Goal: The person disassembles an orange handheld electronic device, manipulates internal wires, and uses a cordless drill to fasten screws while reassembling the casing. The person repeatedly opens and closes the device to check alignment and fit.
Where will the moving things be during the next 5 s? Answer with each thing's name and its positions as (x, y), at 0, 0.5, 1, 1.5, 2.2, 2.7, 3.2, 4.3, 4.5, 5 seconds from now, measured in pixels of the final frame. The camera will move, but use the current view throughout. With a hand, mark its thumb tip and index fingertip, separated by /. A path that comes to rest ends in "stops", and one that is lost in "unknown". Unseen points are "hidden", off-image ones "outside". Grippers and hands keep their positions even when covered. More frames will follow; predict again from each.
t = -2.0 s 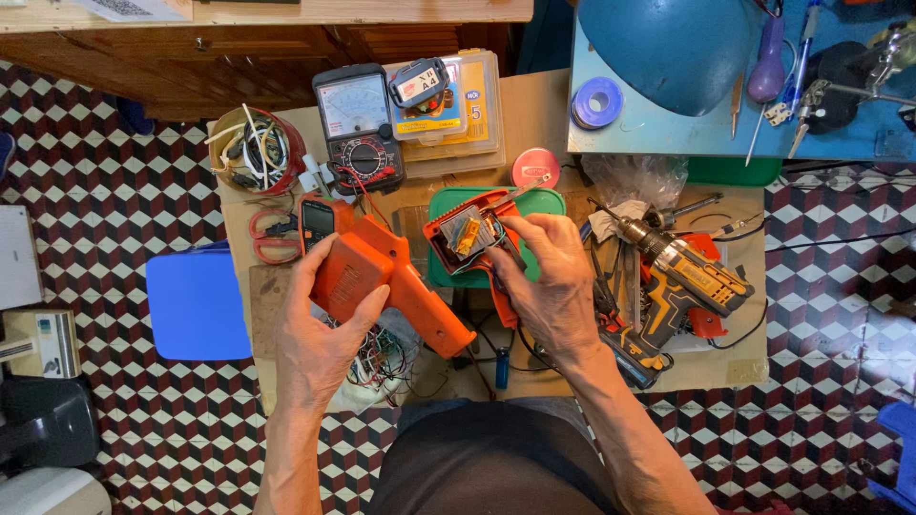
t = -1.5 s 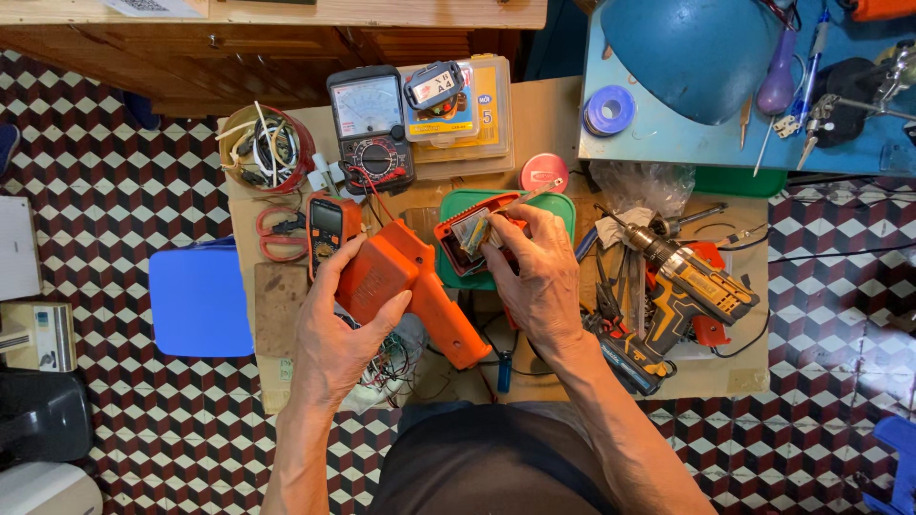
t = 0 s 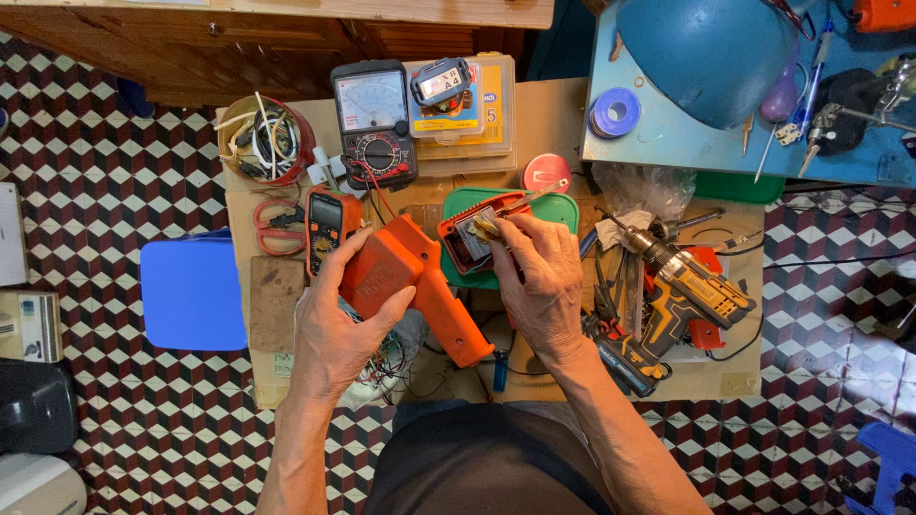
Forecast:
orange casing cover with vents: (408, 283) (412, 284) (400, 282) (399, 278) (461, 268) (504, 253) (507, 250) (513, 244) stops
orange soldering gun body: (484, 236) (486, 235) (482, 233) (483, 237) (518, 256) (518, 256) (520, 254) (519, 250) stops
left hand: (412, 298)/(374, 237) (415, 297)/(376, 237) (404, 296)/(366, 236) (403, 292)/(361, 231) (457, 282)/(422, 209) (499, 265)/(482, 197) (504, 262)/(489, 197) (508, 256)/(492, 194) stops
right hand: (495, 247)/(500, 220) (492, 246)/(493, 231) (489, 250)/(482, 229) (480, 245)/(497, 222) (558, 257)/(552, 247) (565, 291)/(553, 278) (553, 291)/(545, 275) (505, 322)/(548, 276) stops

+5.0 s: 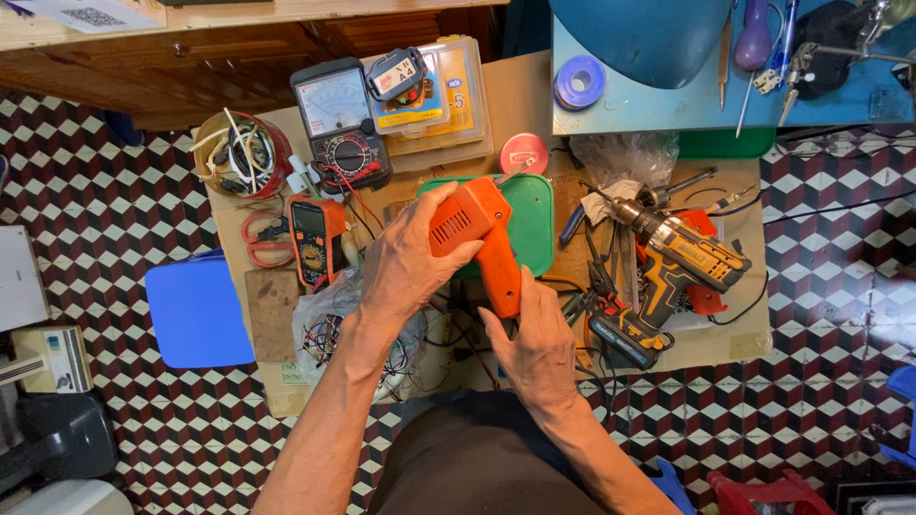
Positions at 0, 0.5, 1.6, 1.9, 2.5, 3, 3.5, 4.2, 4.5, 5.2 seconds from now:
orange casing cover with vents: (479, 233) (483, 233) (480, 233) (482, 231) (475, 238) (483, 245) (479, 248) (458, 249) (451, 254) (436, 262)
orange soldering gun body: (490, 239) (491, 238) (485, 235) (488, 234) (486, 237) (491, 242) (484, 248) (463, 248) (459, 253) (444, 260)
left hand: (477, 248)/(449, 186) (478, 249)/(451, 183) (479, 248)/(457, 184) (474, 245)/(448, 183) (424, 231)/(424, 201) (475, 234)/(462, 215) (458, 229)/(449, 207) (440, 258)/(446, 236) (433, 253)/(437, 231) (413, 247)/(422, 235)
right hand: (488, 314)/(526, 266) (512, 289)/(512, 275) (512, 282)/(511, 281) (512, 281)/(511, 280) (505, 285)/(505, 284) (513, 295)/(500, 281) (522, 305)/(506, 276) (497, 312)/(486, 281) (485, 320)/(477, 288) (508, 226)/(510, 203)

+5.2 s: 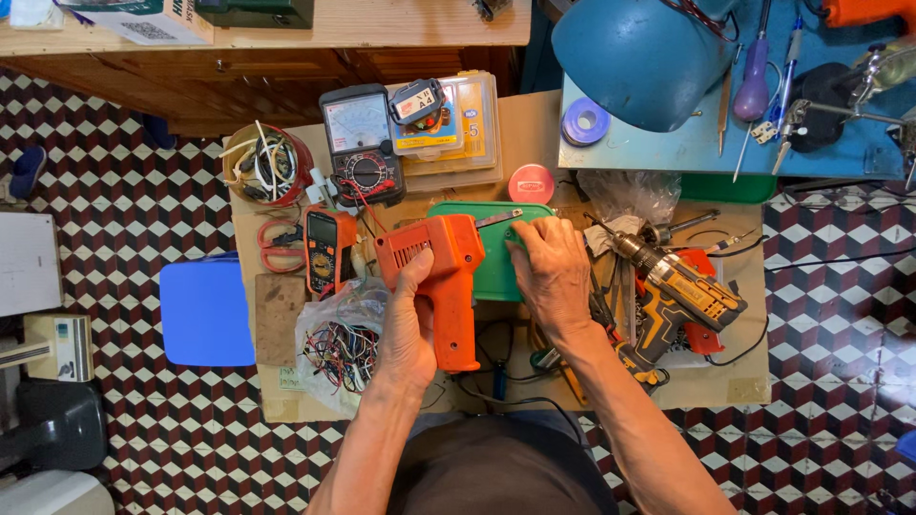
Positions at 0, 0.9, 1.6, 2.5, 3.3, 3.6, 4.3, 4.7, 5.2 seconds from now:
orange casing cover with vents: (441, 275) (448, 275) (457, 269) (454, 269) (454, 268) (467, 264) (464, 258) (467, 261) (473, 261)
orange soldering gun body: (449, 275) (465, 273) (471, 266) (461, 267) (460, 266) (471, 262) (467, 256) (469, 257) (466, 249)
left hand: (420, 258)/(430, 249) (419, 258)/(437, 243) (428, 252)/(455, 241) (443, 258)/(448, 235) (453, 258)/(460, 236) (467, 255)/(474, 238) (493, 272)/(494, 254) (487, 283)/(486, 262) (501, 289)/(486, 253)
right hand: (512, 247)/(515, 225) (497, 258)/(485, 255) (511, 263)/(495, 255) (523, 262)/(497, 257) (513, 255)/(497, 255) (522, 251)/(507, 256) (517, 246)/(500, 249) (523, 256)/(503, 254) (530, 251)/(508, 239)

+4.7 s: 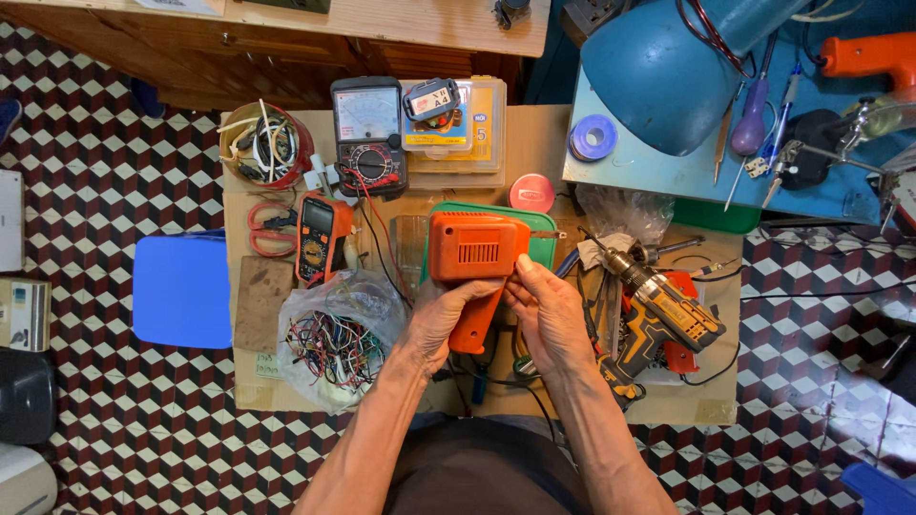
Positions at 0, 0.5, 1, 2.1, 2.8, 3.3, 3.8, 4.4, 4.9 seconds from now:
orange casing cover with vents: (475, 262) (483, 262) (485, 281) (491, 279) (473, 278) (470, 276) (471, 255) stops
orange soldering gun body: (478, 257) (478, 250) (480, 271) (467, 265) (474, 274) (474, 276) (474, 255) stops
yellow and black cordless drill: (660, 310) (660, 310) (660, 310) (660, 310) (660, 310) (677, 314) (689, 342) (710, 410) (679, 391)
left hand: (494, 285)/(493, 265) (510, 292)/(496, 256) (513, 310)/(502, 280) (509, 316)/(497, 283) (502, 305)/(496, 270) (493, 289)/(499, 263) (492, 269)/(503, 254) stops
right hand: (531, 262)/(510, 258) (541, 257)/(519, 243) (539, 275)/(515, 266) (530, 279)/(513, 263) (526, 280)/(508, 260) (662, 346)/(681, 350) (655, 361)/(662, 357) (653, 426)/(656, 397) (623, 412)/(630, 393)

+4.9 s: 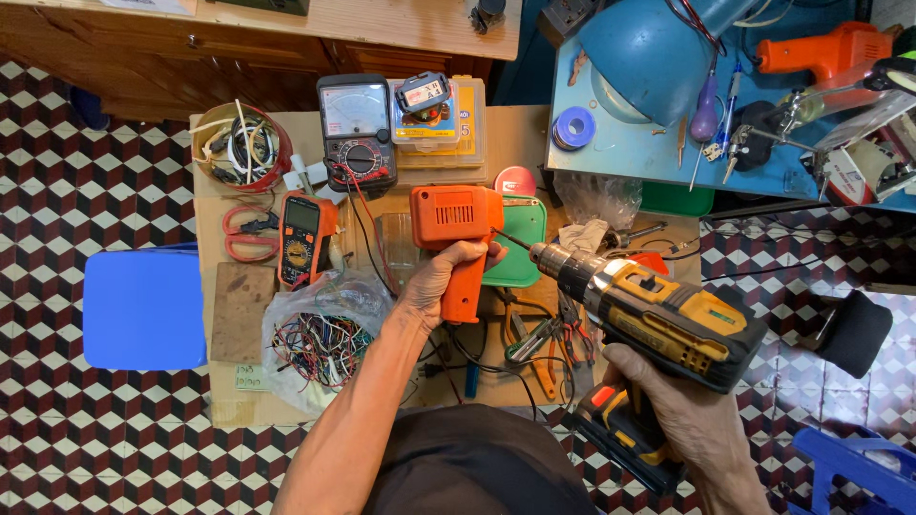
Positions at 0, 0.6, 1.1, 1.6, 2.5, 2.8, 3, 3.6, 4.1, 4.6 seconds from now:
yellow and black cordless drill: (661, 329) (622, 333) (658, 247) (652, 251) (628, 245) (630, 246) (630, 245) (752, 354) (669, 306) (667, 270)
right hand: (617, 352)/(619, 338) (612, 372)/(611, 329) (594, 293)/(567, 226) (593, 304)/(575, 235) (575, 310)/(577, 233) (573, 303)/(572, 229) (572, 303)/(577, 232) (712, 363)/(712, 339) (630, 324)/(624, 317) (621, 302)/(621, 283)

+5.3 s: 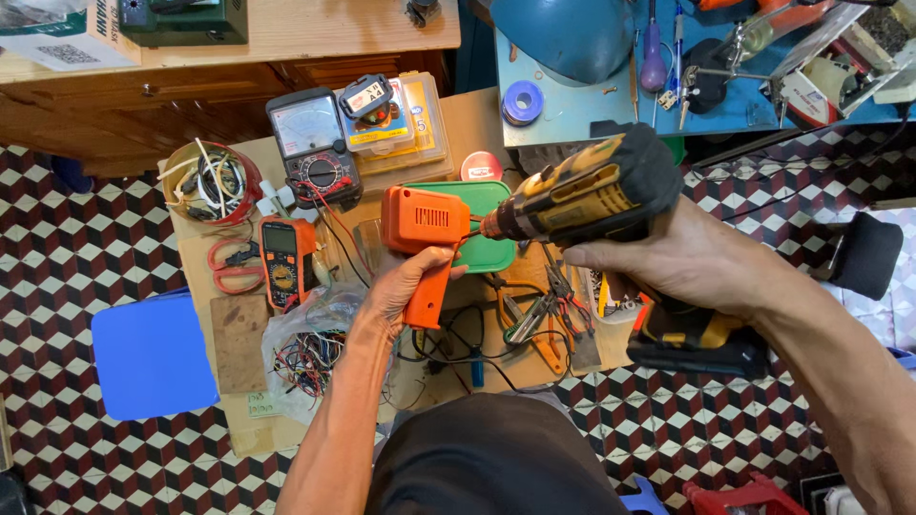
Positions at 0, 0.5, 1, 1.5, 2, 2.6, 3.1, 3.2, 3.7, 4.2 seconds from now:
orange casing cover with vents: (425, 237) (424, 227) (424, 229) (423, 230) (421, 234) (420, 233) (420, 235) (420, 232) (408, 227) (408, 221)
orange soldering gun body: (424, 240) (423, 230) (422, 232) (421, 233) (419, 236) (419, 236) (419, 238) (418, 235) (410, 230) (412, 225)
yellow and black cordless drill: (598, 200) (591, 189) (597, 194) (592, 202) (580, 211) (571, 204) (571, 205) (570, 204) (646, 225) (646, 271)
left hand: (445, 250)/(454, 242) (443, 239)/(454, 236) (442, 242)/(452, 237) (442, 243)/(452, 235) (439, 244)/(449, 233) (439, 243)/(451, 231) (439, 243)/(450, 229) (438, 242)/(449, 231) (427, 232)/(435, 217) (431, 228)/(436, 199)
right hand: (567, 255)/(558, 214) (557, 243)/(555, 209) (569, 249)/(572, 229) (563, 258)/(568, 229) (540, 276)/(535, 231) (535, 270)/(515, 226) (538, 270)/(514, 210) (540, 268)/(520, 203) (611, 272)/(603, 249) (644, 263)/(629, 254)

